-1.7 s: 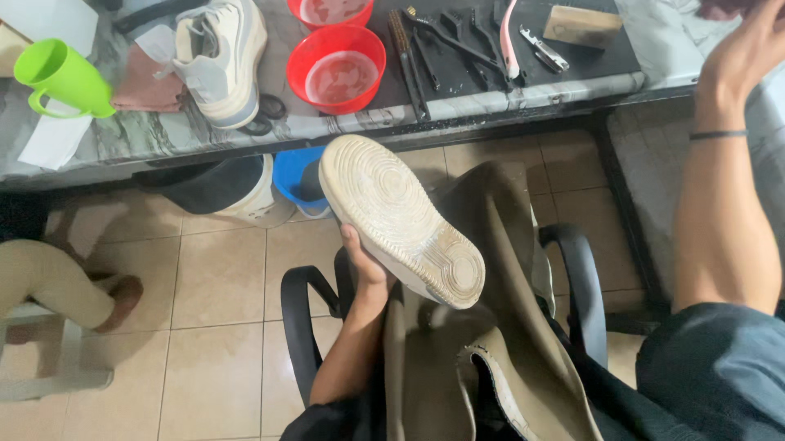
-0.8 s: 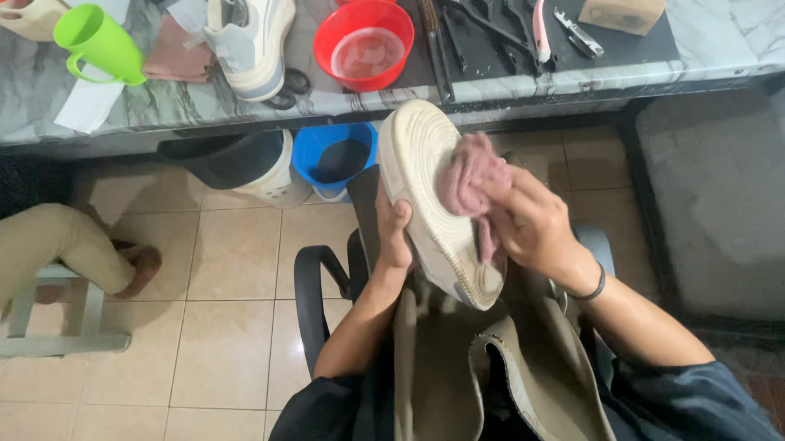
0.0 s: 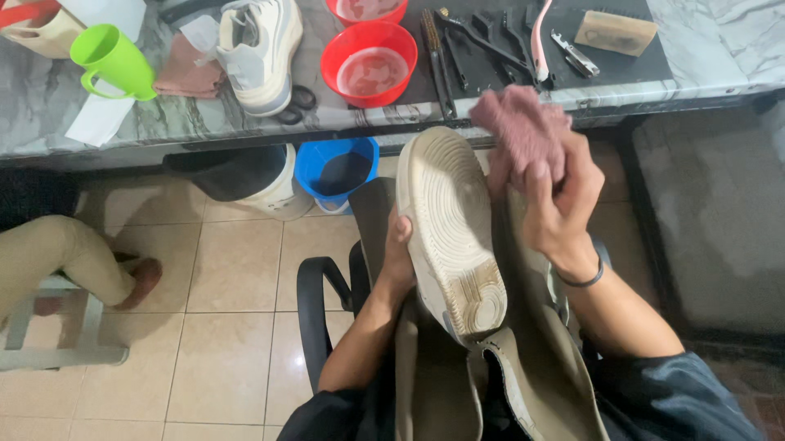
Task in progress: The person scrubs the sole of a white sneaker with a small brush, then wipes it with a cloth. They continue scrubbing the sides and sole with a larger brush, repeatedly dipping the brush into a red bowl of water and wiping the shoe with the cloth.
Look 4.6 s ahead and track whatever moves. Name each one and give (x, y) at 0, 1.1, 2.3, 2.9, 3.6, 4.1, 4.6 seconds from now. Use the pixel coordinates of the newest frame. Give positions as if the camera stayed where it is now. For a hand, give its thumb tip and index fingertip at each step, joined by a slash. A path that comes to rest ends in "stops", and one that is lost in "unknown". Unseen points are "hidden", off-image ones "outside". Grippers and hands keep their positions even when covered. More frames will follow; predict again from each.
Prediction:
white and grey sneaker: (450, 233) (435, 191) (445, 170) (435, 153) (480, 167) (458, 163) (451, 155)
pink wiping cloth: (524, 129) hidden (746, 12) (746, 12) (660, 89) (485, 207) (472, 202)
left hand: (414, 226)/(437, 181) (472, 263)/(402, 172) (427, 144)/(415, 128) (419, 132)/(415, 119) (462, 129)/(457, 144) (419, 143)/(433, 186) (409, 164)/(429, 161)

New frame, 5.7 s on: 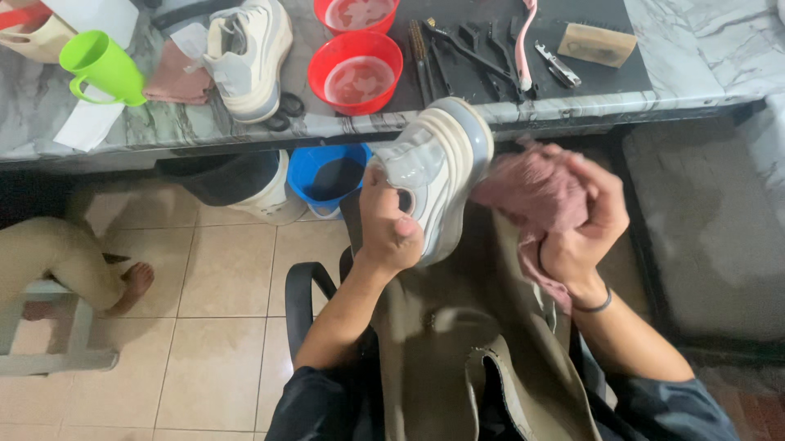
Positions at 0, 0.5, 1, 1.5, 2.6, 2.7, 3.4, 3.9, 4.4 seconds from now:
white and grey sneaker: (435, 175) (429, 200) (429, 236) (446, 252) (392, 181) (396, 180) (451, 189) (391, 193) (370, 204)
pink wiping cloth: (534, 196) (487, 236) (472, 170) (491, 165) (718, 101) (727, 78) (691, 64) stops
left hand: (405, 250)/(423, 180) (384, 254)/(429, 174) (408, 260)/(441, 209) (435, 256)/(454, 205) (336, 166)/(329, 137) (339, 163)/(337, 133) (448, 197)/(427, 173) (333, 155)/(348, 156) (274, 156)/(328, 136)
right hand: (545, 207)/(561, 169) (501, 224)/(481, 222) (466, 225)/(445, 208) (458, 224)/(447, 190) (722, 114)/(720, 98) (733, 100)/(721, 83) (462, 230)/(494, 138) (435, 181)/(437, 117) (418, 77)/(433, 50)

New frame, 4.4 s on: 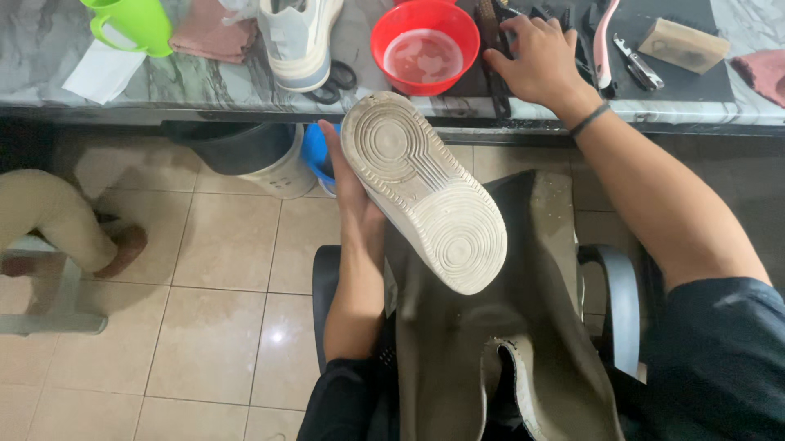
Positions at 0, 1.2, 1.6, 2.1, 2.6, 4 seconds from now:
white and grey sneaker: (423, 192) (419, 239) (454, 255) (473, 258) (498, 245) (499, 242)
long black scrub brush: (493, 61) outside outside (470, 29) (595, 119) (591, 163)
left hand: (325, 130)/(386, 113) (344, 163)/(395, 157) (399, 186)/(444, 180) (419, 192)/(458, 178) (469, 157)/(508, 153) (499, 148)/(514, 153)
right hand: (482, 57)/(500, 28) outside (488, 16)/(482, 12) (488, 42)/(477, 21) (582, 75)/(611, 92) (582, 106)/(623, 123)

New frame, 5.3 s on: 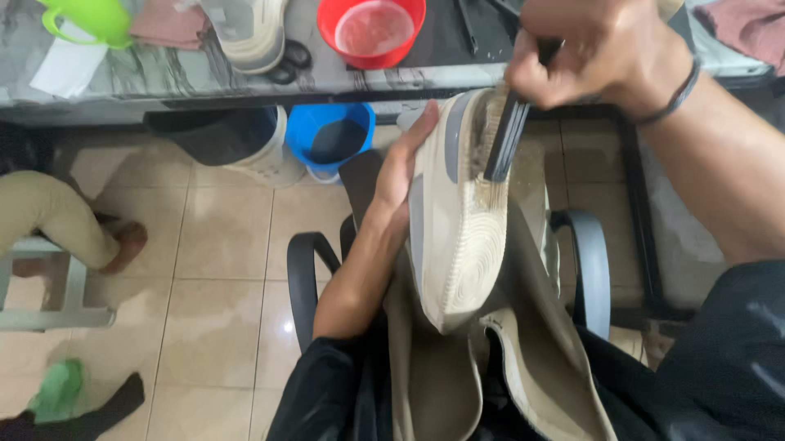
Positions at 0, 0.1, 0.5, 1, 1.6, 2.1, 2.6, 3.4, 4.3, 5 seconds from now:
white and grey sneaker: (456, 211) (451, 225) (450, 213) (454, 215) (448, 210) (448, 212) (442, 212) (447, 217) (458, 228) (456, 224)
long black scrub brush: (518, 110) (495, 194) (499, 185) (526, 119) (528, 128) (526, 131) (502, 177) (530, 127) (520, 155) (536, 112)
left hand: (435, 123)/(474, 126) (430, 119)/(472, 124) (436, 131)/(477, 140) (444, 140)/(464, 140) (452, 145)/(456, 124) (455, 147)/(459, 134) (454, 141)/(454, 129) (448, 149)/(452, 128) (445, 148)/(484, 159) (440, 154)/(466, 153)
right hand: (516, 88)/(546, 90) (492, 140)/(524, 138) (497, 136)/(532, 146) (537, 82)/(540, 96) (542, 86)/(546, 99) (530, 75)/(543, 82) (503, 118)/(529, 122) (544, 67)/(558, 84) (534, 93)/(547, 107) (551, 55)/(575, 80)

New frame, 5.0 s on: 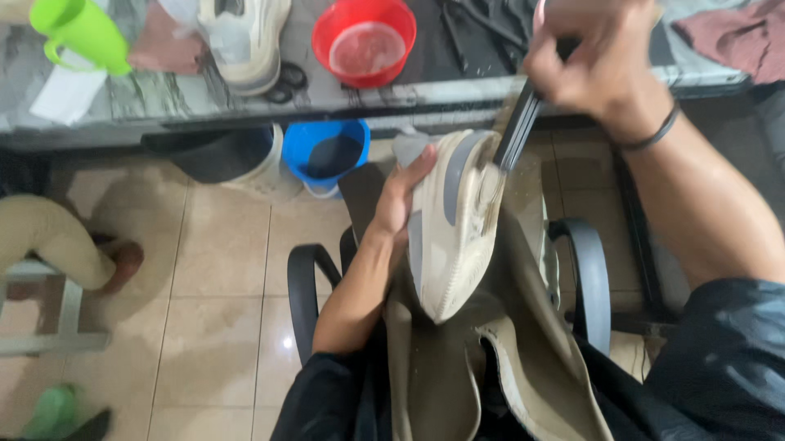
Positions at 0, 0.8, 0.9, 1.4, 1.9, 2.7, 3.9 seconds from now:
white and grey sneaker: (451, 223) (451, 221) (453, 222) (450, 218) (440, 216) (402, 223) (378, 241)
long black scrub brush: (527, 108) (587, 77) (591, 114) (578, 181) (549, 185) hidden outside
left hand: (434, 153)/(460, 151) (418, 158)/(468, 155) (419, 157)/(466, 154) (409, 150)/(441, 150) (395, 151)/(422, 141) (334, 172)/(366, 160) (301, 206)/(331, 175)
right hand: (540, 51)/(564, 75) (607, 45)/(630, 77) (604, 91)/(633, 115) (597, 197)/(589, 194) (561, 207)/(560, 188) outside outside

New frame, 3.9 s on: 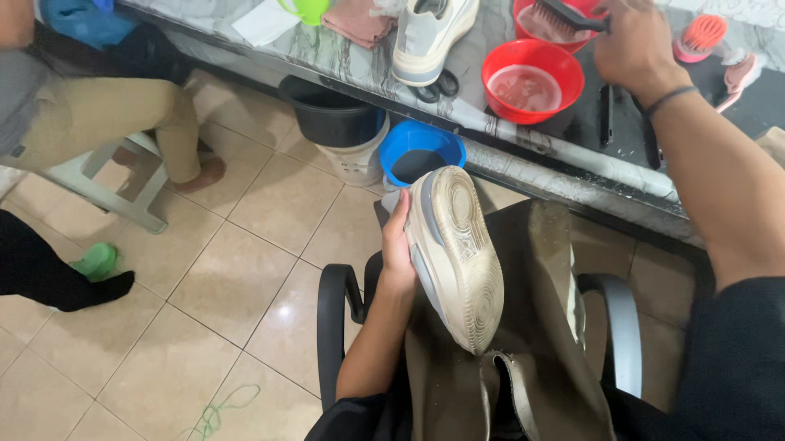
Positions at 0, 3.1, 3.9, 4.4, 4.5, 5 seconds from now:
white and grey sneaker: (454, 257) (519, 249) (459, 243) (491, 258) (500, 263) (520, 262)
long black scrub brush: (586, 22) (558, 93) (553, 84) (600, 177) (612, 193) (604, 231)
left hand: (405, 196)/(440, 182) (506, 174)/(542, 188) (418, 182)/(449, 178) (462, 173)/(495, 175) (472, 180)/(505, 181) (511, 213)/(527, 204)
right hand: (603, 35)/(588, 9) (761, 393)/outside (563, 101)/(555, 80) (610, 200)/(606, 176) (622, 208)/(617, 199) (631, 196)/(646, 226)

